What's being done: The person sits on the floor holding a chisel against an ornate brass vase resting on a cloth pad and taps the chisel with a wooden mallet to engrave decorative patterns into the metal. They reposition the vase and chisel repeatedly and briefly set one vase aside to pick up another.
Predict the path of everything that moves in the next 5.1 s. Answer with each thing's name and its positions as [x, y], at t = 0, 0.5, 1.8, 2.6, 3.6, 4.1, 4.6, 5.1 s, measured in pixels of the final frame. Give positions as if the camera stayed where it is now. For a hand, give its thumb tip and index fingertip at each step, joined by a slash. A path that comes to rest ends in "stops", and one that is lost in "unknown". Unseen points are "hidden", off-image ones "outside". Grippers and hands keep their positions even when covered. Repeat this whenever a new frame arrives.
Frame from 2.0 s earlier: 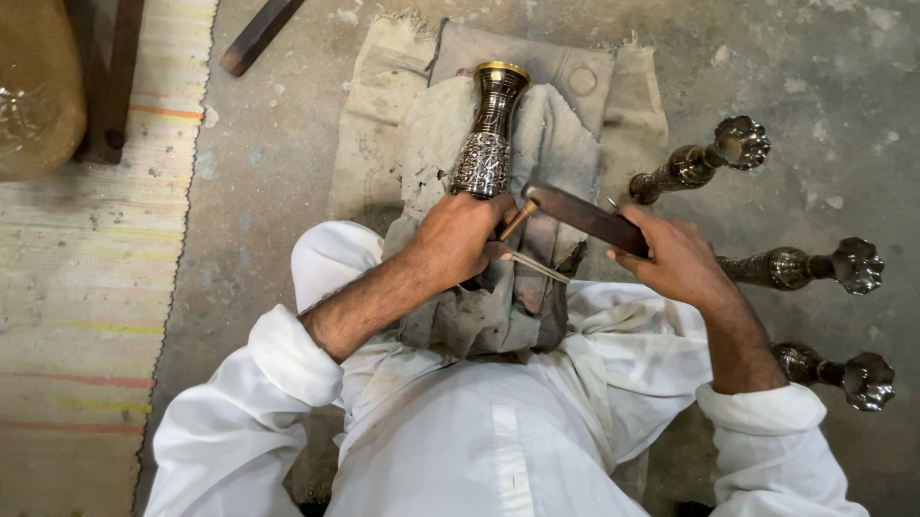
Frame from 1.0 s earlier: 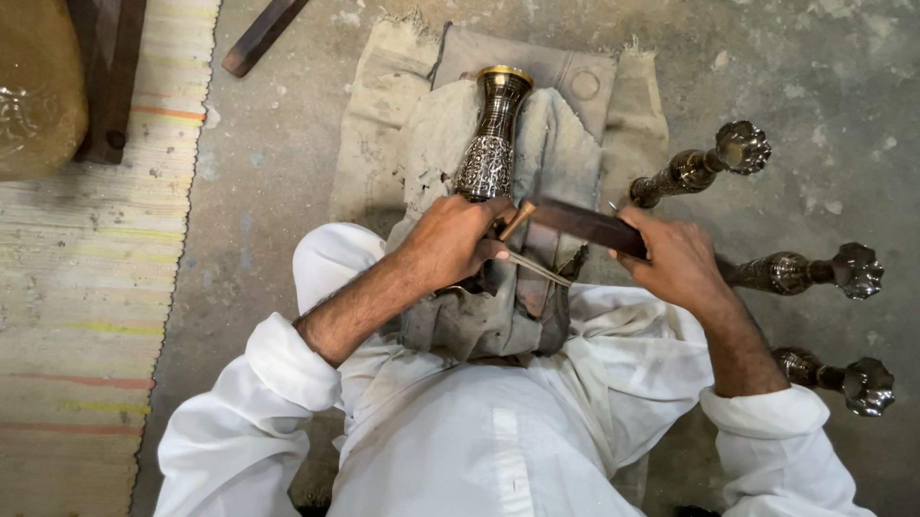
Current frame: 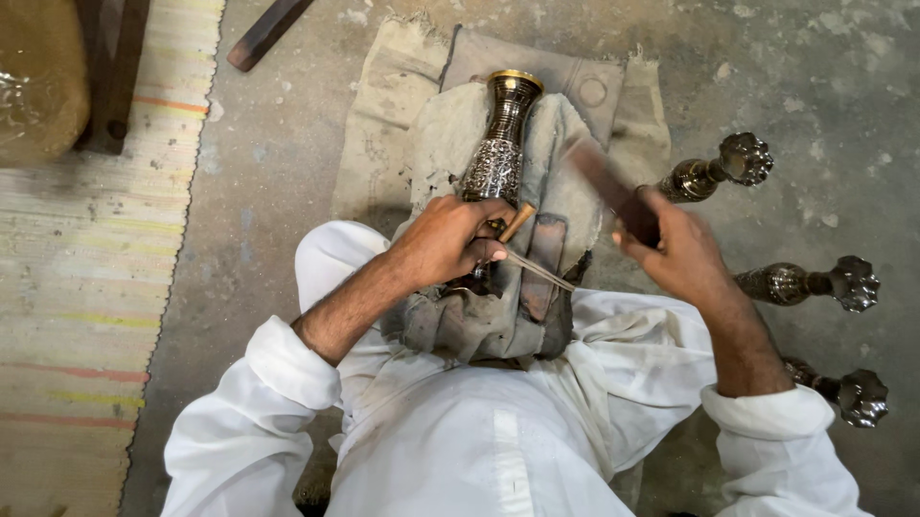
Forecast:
dark wooden mallet stick: [635, 215] [635, 221] [640, 154] [625, 208] [644, 179] [643, 167] [649, 189] [647, 182]
small wooden-handled chisel: [513, 225] [509, 224] [494, 217] stops
left hand: [507, 256]/[511, 215] [500, 256]/[506, 219] [488, 247]/[496, 213] [495, 243]/[497, 205] [494, 243]/[498, 204] [493, 245]/[495, 204] stops
right hand: [614, 238]/[628, 212] [634, 243]/[629, 212] [626, 188]/[642, 160] [603, 233]/[624, 213] [637, 200]/[635, 173] [629, 190]/[643, 163] [642, 202]/[634, 174] [643, 199]/[644, 174]

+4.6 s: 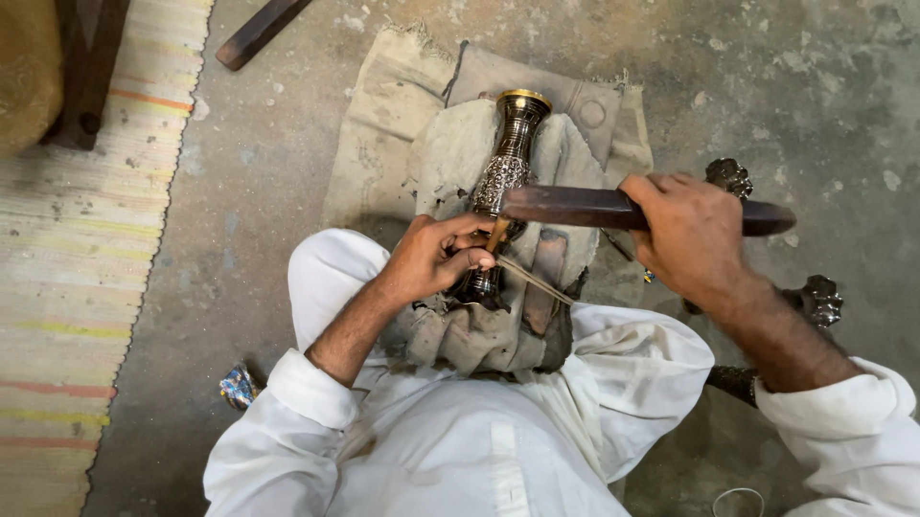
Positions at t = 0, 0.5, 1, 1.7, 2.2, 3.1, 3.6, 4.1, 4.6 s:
dark wooden mallet stick: [647, 211] [645, 204] [628, 212] [634, 220] [638, 239] [651, 249] [649, 224] [624, 241] [623, 228]
left hand: [491, 261]/[495, 221] [490, 255]/[492, 216] [497, 257]/[497, 223] [506, 262]/[508, 226] [506, 262]/[510, 228] [505, 259]/[512, 225] [503, 260]/[506, 222] [511, 258]/[516, 221] [512, 262]/[512, 226]
right hand: [640, 222]/[634, 196] [639, 220]/[643, 196] [611, 243]/[630, 227] [622, 240]/[638, 223] [628, 249]/[632, 225] [638, 260]/[638, 229] [632, 239]/[635, 214] [610, 260]/[627, 244] [611, 243]/[626, 229]

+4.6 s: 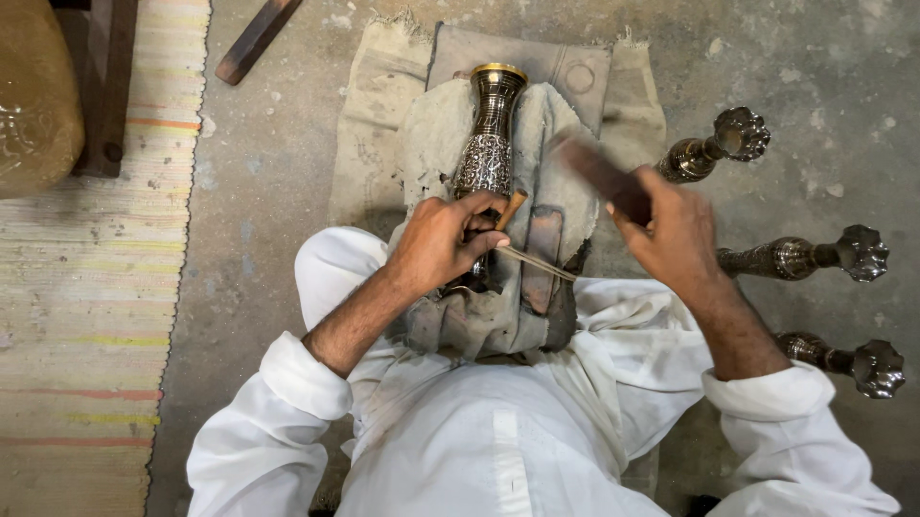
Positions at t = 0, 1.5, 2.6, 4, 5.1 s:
dark wooden mallet stick: [625, 194] [628, 188] [613, 221] [616, 217] [622, 219]
right hand: [615, 211]/[629, 194] [611, 206]/[628, 187] [599, 241]/[617, 221] [599, 237]/[613, 214] [610, 234]/[622, 206]

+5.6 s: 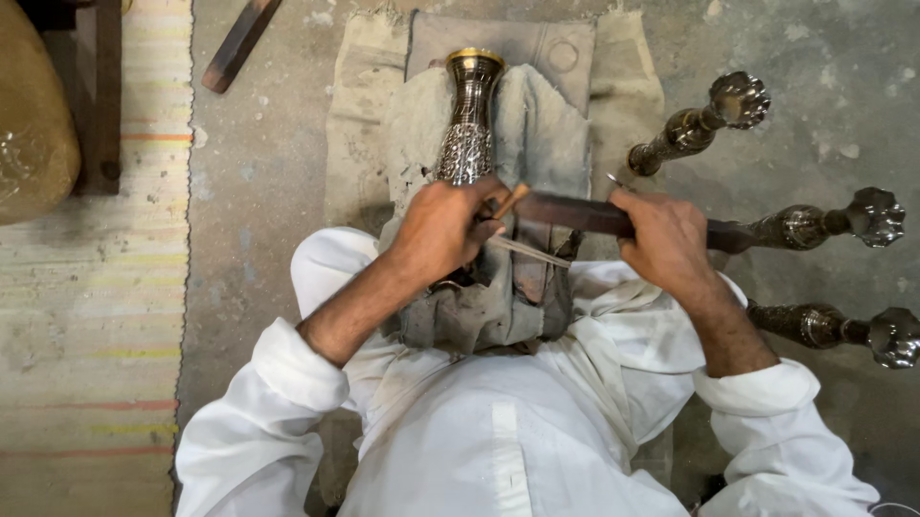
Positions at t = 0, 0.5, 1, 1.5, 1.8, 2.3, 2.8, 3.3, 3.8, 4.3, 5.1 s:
dark wooden mallet stick: [630, 221] [535, 272] [560, 257] [549, 240] [549, 239] [578, 234] [626, 221] [641, 209] [630, 219] [652, 212] [648, 188]
small wooden-handled chisel: [506, 205] [436, 190] [426, 192] [426, 201] [438, 215] [498, 188] [513, 197] [515, 195] [515, 197] [513, 195] [490, 194]
left hand: [503, 228]/[503, 197] [450, 208]/[441, 180] [438, 212]/[431, 186] [439, 225]/[429, 199] [442, 242]/[434, 212] [495, 213]/[500, 173] [506, 216]/[514, 182] [507, 216]/[513, 184] [505, 216]/[513, 185] [505, 216]/[513, 182] [485, 217]/[488, 179]
right hand: [628, 235]/[619, 210] [508, 292]/[526, 263] [527, 275]/[534, 263] [516, 261]/[520, 233] [523, 261]/[539, 254] [548, 258]/[558, 234] [607, 230]/[630, 217] [615, 221]/[636, 202] [615, 228]/[631, 208] [625, 221]/[654, 206] [637, 200]/[634, 167]

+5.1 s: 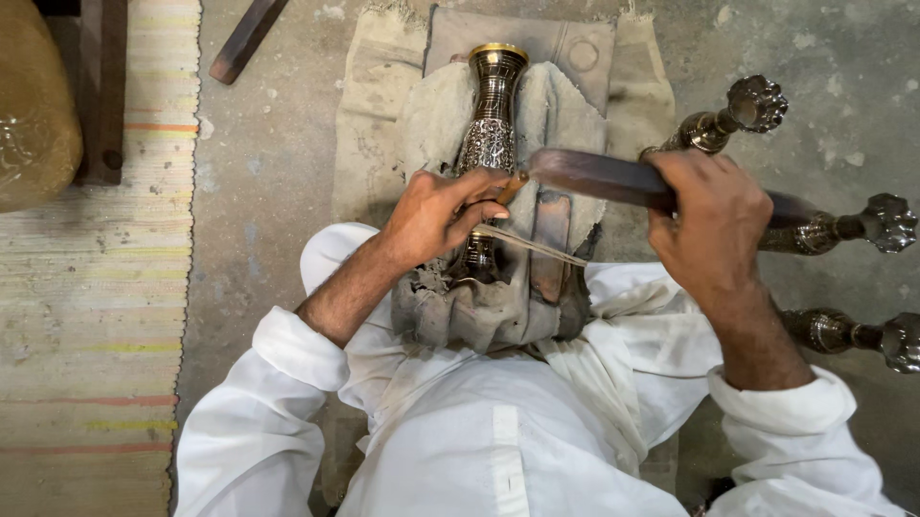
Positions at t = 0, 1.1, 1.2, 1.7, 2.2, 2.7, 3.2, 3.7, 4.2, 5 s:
dark wooden mallet stick: [668, 188] [668, 182] [667, 179] [667, 183] [673, 168] [696, 149] [687, 136] [655, 126] [686, 139] [566, 242]
small wooden-handled chisel: [509, 191] [510, 192] [508, 194] [510, 195] [495, 190] [484, 189] [484, 190] [484, 193] [486, 193] [441, 182]
left hand: [503, 214]/[508, 175] [500, 212]/[505, 179] [499, 211]/[509, 178] [496, 211]/[507, 180] [484, 206]/[493, 174] [483, 205]/[480, 169] [482, 205]/[480, 172] [480, 208]/[482, 172] [480, 207]/[481, 175] [451, 203]/[445, 176]
right hand: [656, 200]/[655, 166] [659, 200]/[658, 163] [654, 194]/[662, 156] [666, 197]/[664, 158] [663, 188]/[670, 148] [662, 158]/[643, 128] [660, 153]/[630, 115] [640, 147]/[629, 103] [650, 152]/[631, 121] [526, 283]/[547, 243]

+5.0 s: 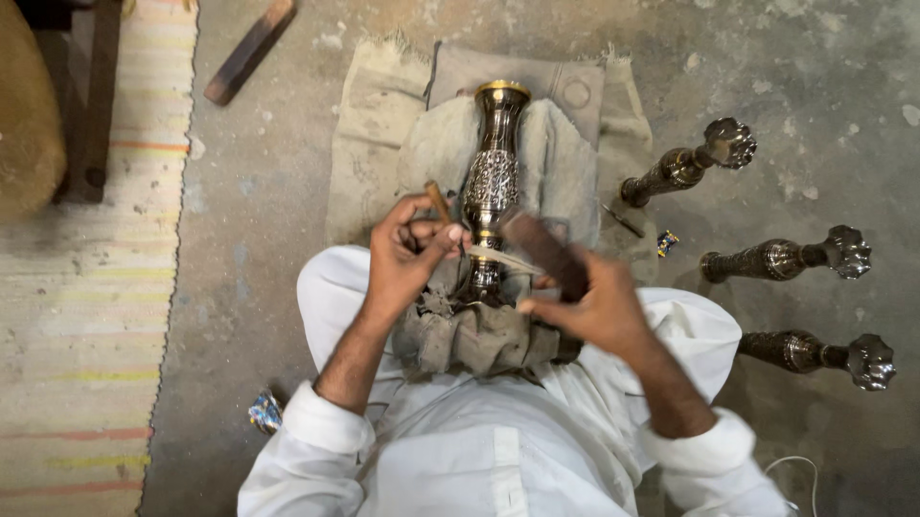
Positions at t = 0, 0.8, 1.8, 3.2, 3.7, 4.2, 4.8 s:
dark wooden mallet stick: [563, 267] [519, 282] [601, 259] [644, 182] [646, 200] [644, 199] [637, 212]
small wooden-handled chisel: [443, 208] [440, 206] [502, 223] stops
left hand: [453, 228]/[447, 202] [459, 219]/[449, 204] [501, 250]/[500, 210] [501, 250]/[503, 214] [500, 252]/[501, 215] [498, 249]/[498, 213] [505, 256]/[507, 219]
right hand: [526, 306]/[544, 268] [498, 300]/[521, 282] [583, 289]/[587, 266] [632, 208]/[635, 183] [632, 214]/[642, 192] [631, 211]/[631, 185] [618, 225]/[620, 199]

